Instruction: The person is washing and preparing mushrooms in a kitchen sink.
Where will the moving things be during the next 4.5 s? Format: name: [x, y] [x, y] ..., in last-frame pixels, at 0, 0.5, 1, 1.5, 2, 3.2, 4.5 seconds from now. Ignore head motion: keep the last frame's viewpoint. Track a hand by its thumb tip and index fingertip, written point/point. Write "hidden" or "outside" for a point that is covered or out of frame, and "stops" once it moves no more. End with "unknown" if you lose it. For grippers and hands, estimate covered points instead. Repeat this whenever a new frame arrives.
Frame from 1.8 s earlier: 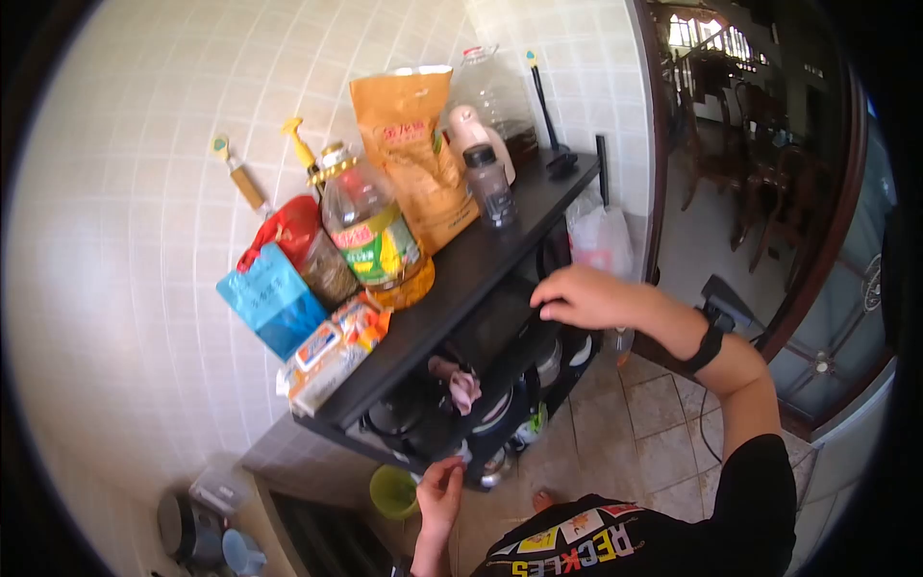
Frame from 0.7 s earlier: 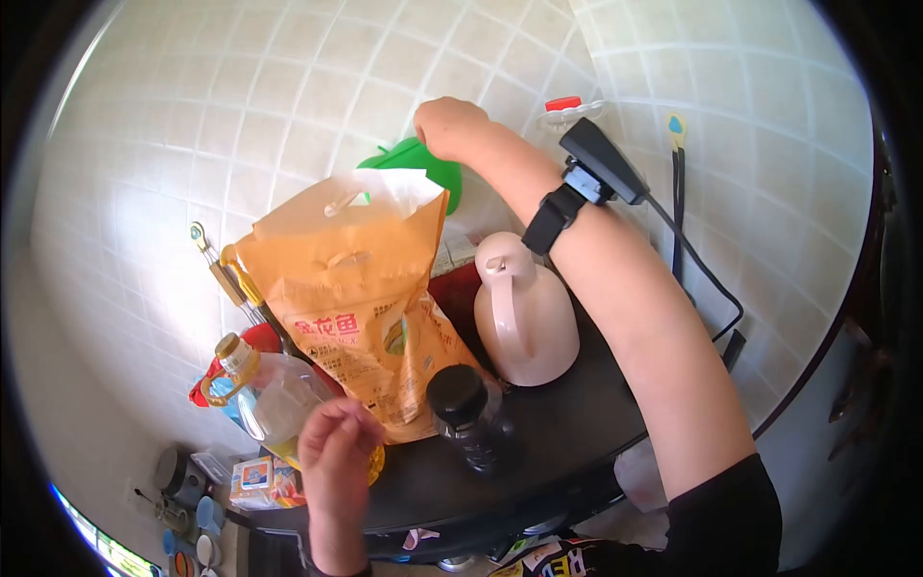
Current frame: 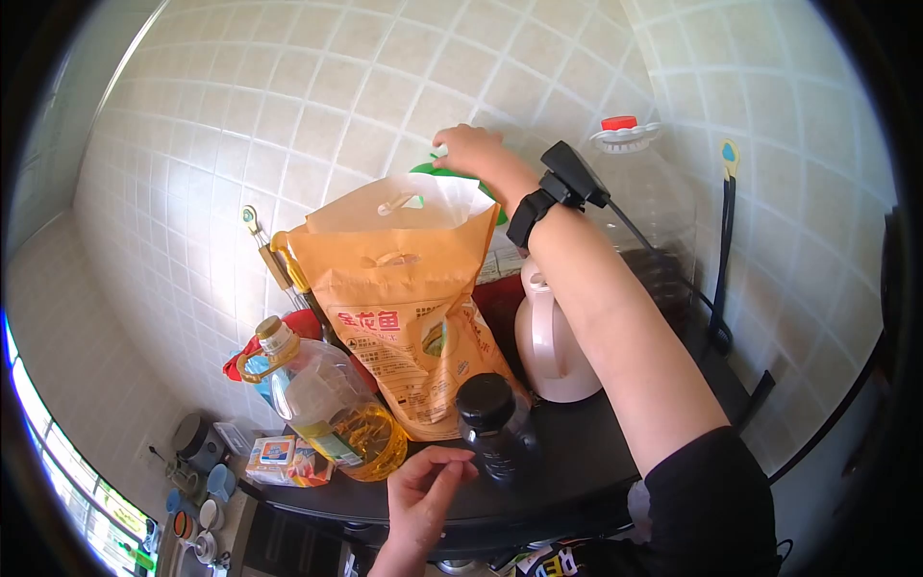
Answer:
green plastic dispenser lid: [430, 167] [378, 132] [435, 440] [437, 464] [447, 460] [326, 384] [458, 158]
white mesh strainer net: hidden hidden hidden hidden [457, 141] [329, 351] hidden
left hand: [458, 463]/[468, 455] [390, 436]/[389, 397] [392, 450]/[400, 425] [400, 470]/[407, 459] [411, 462]/[417, 451] [357, 485]/[391, 475] [403, 488]/[424, 487]
right hand: [440, 156]/[441, 146] [404, 98]/[404, 98] [372, 192]/[380, 192] [440, 161]/[458, 151] [451, 126]/[452, 121] [322, 376]/[331, 366] [443, 148]/[448, 138]

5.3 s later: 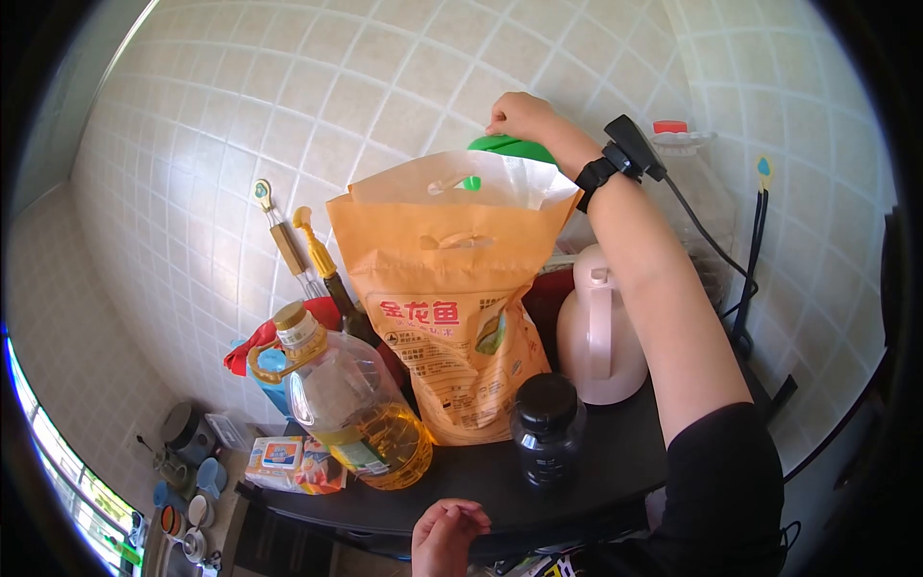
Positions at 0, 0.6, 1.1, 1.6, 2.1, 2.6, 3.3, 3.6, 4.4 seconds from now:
white mesh strainer net: hidden [496, 75] [324, 317] outside hidden hidden hidden hidden hidden
left hand: [450, 506]/[469, 505] [453, 501]/[474, 500] [420, 542]/[439, 538] outside unknown
right hand: [493, 124]/[499, 120] [474, 63]/[470, 52] [346, 309]/[287, 267] outside unknown

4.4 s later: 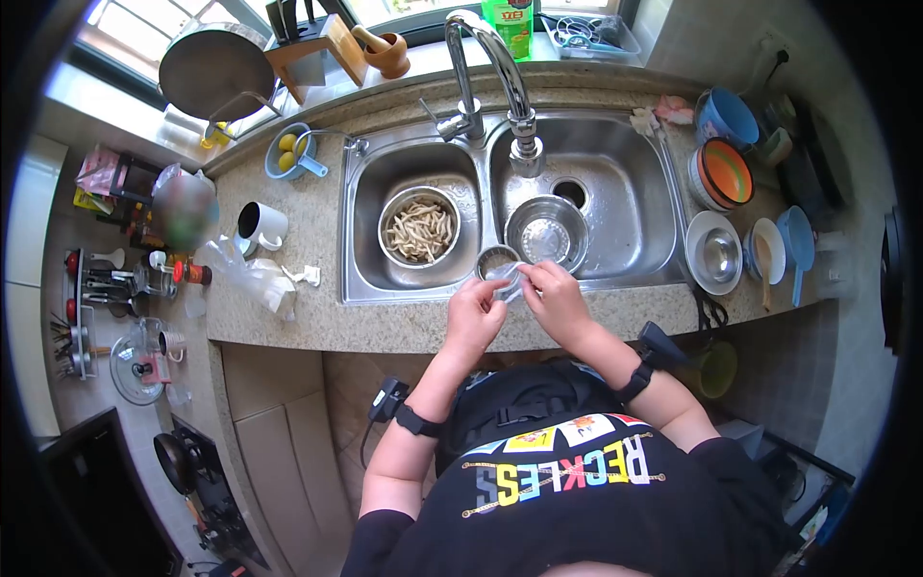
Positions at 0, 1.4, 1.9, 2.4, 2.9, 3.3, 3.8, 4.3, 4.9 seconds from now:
white mesh strainer net: [508, 281] [497, 269] [494, 272] [492, 272] [539, 233] [588, 183] [570, 189] hidden hidden
metal sink strainer basket: [498, 265] [497, 269] [493, 271] [491, 271] [538, 232] [588, 182] [571, 187] stops
empty stainless steel bowl: [547, 234] [547, 234] [547, 234] [547, 234] [547, 234] [547, 234] [547, 234] [559, 227] [606, 146]
left hand: [498, 299]/[507, 286] [475, 277]/[480, 251] [467, 274]/[476, 250] [478, 270]/[481, 254] [485, 261]/[489, 243] [500, 265]/[497, 249] [505, 251]/[498, 237] [486, 245]/[485, 232] [406, 160]/[403, 148]
right hand: [529, 282]/[523, 265] [522, 278]/[522, 256] [522, 280]/[524, 256] [492, 283]/[518, 246] [534, 248]/[559, 207] [580, 193]/[604, 172] [572, 202]/[589, 193] [596, 221]/[593, 214] [648, 176]/[633, 146]

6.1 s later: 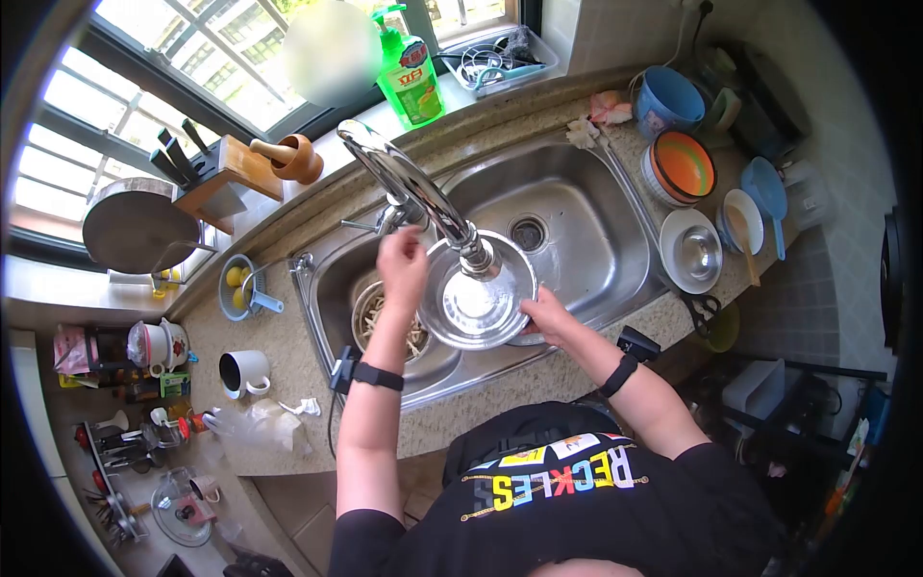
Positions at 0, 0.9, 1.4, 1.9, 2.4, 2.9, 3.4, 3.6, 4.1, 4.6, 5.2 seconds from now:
empty stainless steel bowl: [476, 293] [512, 274] [527, 284] [510, 278] [565, 239] [560, 284] [537, 294] [531, 272] [559, 279] [577, 268] [556, 267]
chrome gooseneck faucet: [411, 185] [411, 185] [411, 188] [409, 191] [406, 198] [419, 192] [419, 196] [418, 188] [393, 203] [306, 213] [293, 209]
left hand: [421, 243]/[417, 225] [444, 260]/[439, 242] [347, 214]/[334, 214] [368, 236]/[363, 230] [418, 250]/[385, 232] [469, 273]/[462, 227] [505, 253]/[485, 231] [505, 251]/[485, 231] [483, 268]/[469, 252] [363, 311]/[359, 293] [346, 295]/[328, 282]
right hand: [522, 302]/[517, 288] [551, 293]/[547, 278] [569, 306]/[564, 292] [545, 300]/[542, 288] [587, 274]/[580, 275] [585, 297]/[580, 279] [577, 313]/[568, 304] [556, 300]/[550, 288] [591, 288]/[597, 247] [620, 280]/[614, 235] [602, 280]/[581, 243]

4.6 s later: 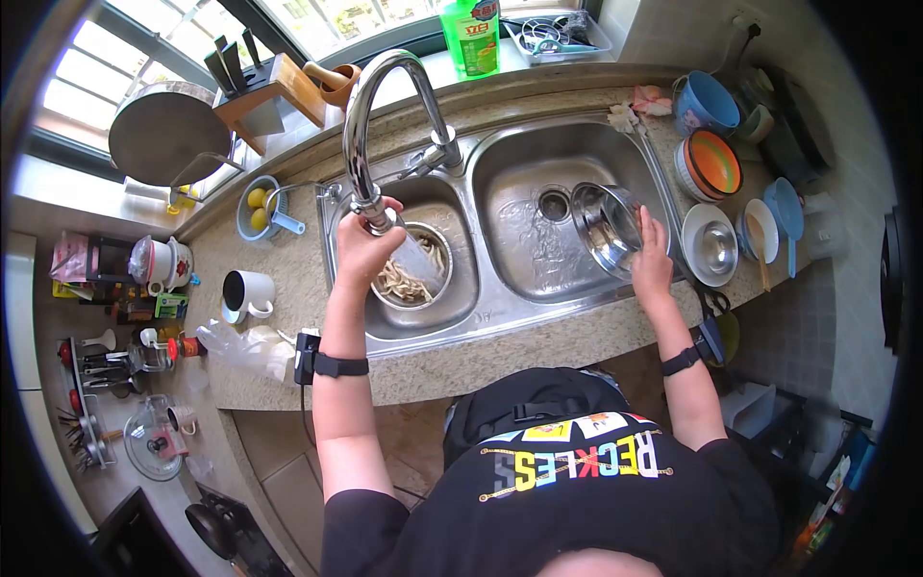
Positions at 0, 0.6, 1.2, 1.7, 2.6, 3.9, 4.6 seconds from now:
empty stainless steel bowl: [607, 229] [590, 225] [584, 234] [575, 240] [570, 236] stops
chrome gooseneck faucet: [372, 108] [357, 108] [349, 110] [351, 108] [361, 120] [361, 120] [377, 124]
left hand: [399, 226]/[397, 208] [383, 210]/[367, 193] [377, 204]/[355, 193] [382, 219]/[354, 198] [422, 268]/[405, 257] [413, 260]/[406, 250] [424, 272]/[415, 261]
right hand: [644, 251]/[646, 205] [627, 248]/[613, 207] [601, 250]/[607, 231] [594, 259]/[594, 250] [575, 256]/[593, 232] [508, 233]/[503, 220] [399, 180]/[392, 168]

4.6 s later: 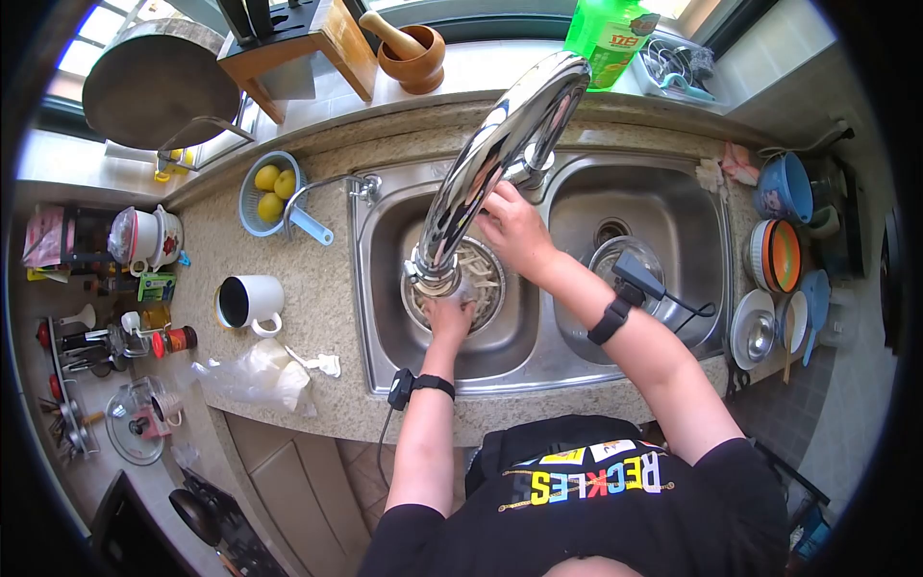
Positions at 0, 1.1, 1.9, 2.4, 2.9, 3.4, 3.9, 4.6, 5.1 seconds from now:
chrome gooseneck faucet: [498, 151] [479, 155] stops
crumpled white tissue: [323, 364] [323, 364] [323, 364] [330, 342] [313, 317] [326, 394] [463, 392] [688, 368] [636, 396]
left hand: [468, 300]/[458, 285] [478, 300]/[467, 263] [425, 338]/[419, 319] [352, 365]/[351, 353] [328, 343]/[327, 326] [342, 423]/[334, 405] [478, 428]/[479, 409] [674, 399]/[685, 385] [632, 405]/[633, 394]
right hand: [483, 214]/[477, 196] [595, 342]/[591, 320] [600, 374]/[593, 360] [598, 387]/[592, 372] [574, 395]/[569, 380] [549, 404]/[542, 390] [599, 428]/[594, 415] [697, 463]/[697, 452] [670, 429]/[675, 410]

